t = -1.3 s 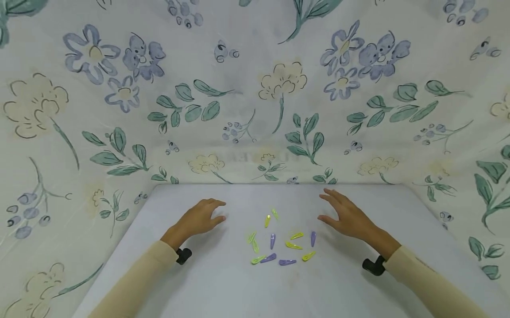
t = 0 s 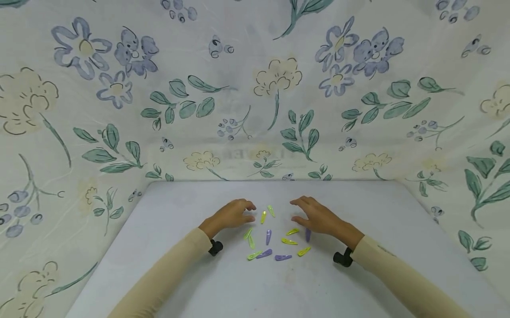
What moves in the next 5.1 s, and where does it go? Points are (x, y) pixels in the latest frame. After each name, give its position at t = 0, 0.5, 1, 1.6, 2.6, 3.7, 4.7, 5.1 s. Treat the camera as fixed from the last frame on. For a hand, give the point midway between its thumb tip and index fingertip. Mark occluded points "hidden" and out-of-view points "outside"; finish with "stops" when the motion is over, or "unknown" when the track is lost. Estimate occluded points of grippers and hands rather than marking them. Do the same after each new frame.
left hand: (250, 216) (258, 216) (261, 218) (260, 218) (260, 219) stops
right hand: (286, 212) (284, 225) (288, 234) (287, 230) (287, 222) (281, 227) (282, 224) (288, 226)

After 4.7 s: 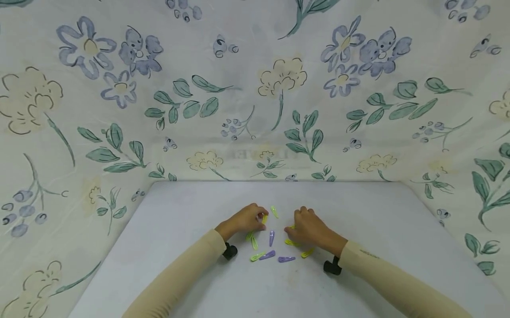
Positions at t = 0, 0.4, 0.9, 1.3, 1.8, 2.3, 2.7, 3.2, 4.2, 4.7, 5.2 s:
yellow snap hair clip: (265, 219) (265, 220) (265, 220) (264, 221) (265, 221) (260, 217) (251, 215) (241, 213) (239, 211) (235, 210) (231, 210)
left hand: (262, 222) (261, 222) (261, 222) (262, 222) (261, 223) (257, 220) (248, 218) (238, 215) (236, 214) (232, 212) (228, 212)

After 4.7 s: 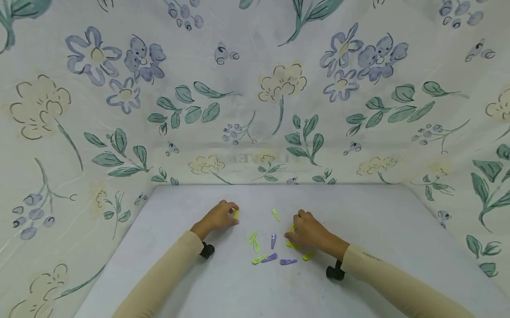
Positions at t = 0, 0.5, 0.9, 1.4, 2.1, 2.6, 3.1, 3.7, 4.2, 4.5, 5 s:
yellow snap hair clip: (237, 215) (233, 215) (231, 214) (230, 212) (230, 214) (228, 214) (218, 216) (211, 215) (212, 216) stops
yellow snap hair clip: (293, 229) (294, 229) (294, 228) (294, 226) (275, 220) (263, 219) (240, 214) (222, 213) stops
left hand: (233, 217) (229, 216) (228, 216) (225, 214) (225, 215) (223, 216) (213, 217) (206, 218) (207, 220) (208, 219) (213, 219)
right hand: (285, 231) (286, 232) (285, 233) (285, 231) (267, 225) (255, 224) (233, 218) (214, 216) stops

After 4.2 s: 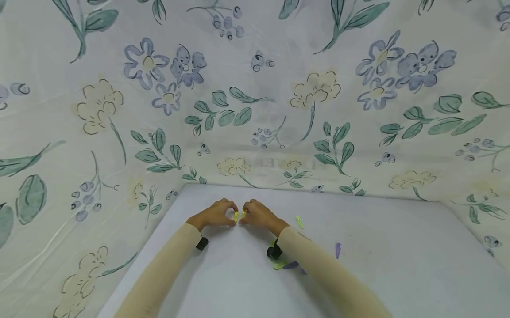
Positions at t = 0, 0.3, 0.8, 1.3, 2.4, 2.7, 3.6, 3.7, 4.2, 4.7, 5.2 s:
right hand: (236, 218) (237, 218) (238, 219) (238, 219) (248, 206) (266, 211) (310, 234) (311, 238) (312, 244) (310, 253) (310, 256)

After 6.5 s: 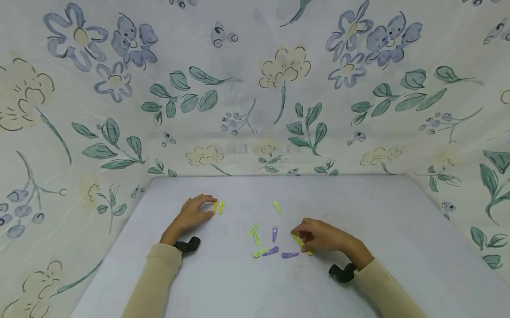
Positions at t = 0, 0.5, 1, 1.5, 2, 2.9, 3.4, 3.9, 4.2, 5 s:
yellow snap hair clip: (298, 239) (297, 238) (298, 229) (289, 224) (275, 212) (248, 201) (232, 203) (223, 203) (223, 204) (228, 206)
right hand: (291, 244) (292, 241) (291, 232) (282, 228) (268, 215) (240, 204) (224, 205) (215, 206) (216, 207) (220, 209)

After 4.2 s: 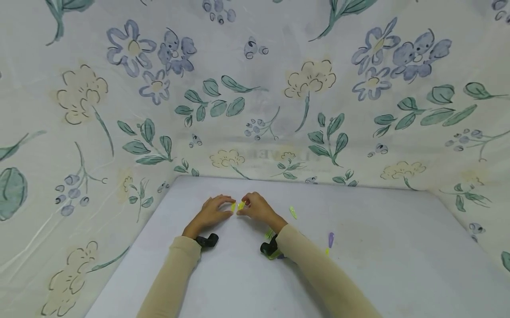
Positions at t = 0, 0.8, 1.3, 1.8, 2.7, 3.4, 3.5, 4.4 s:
right hand: (235, 207) (238, 210) (238, 210) (238, 206) (271, 203) (316, 247) (318, 250) (320, 258)

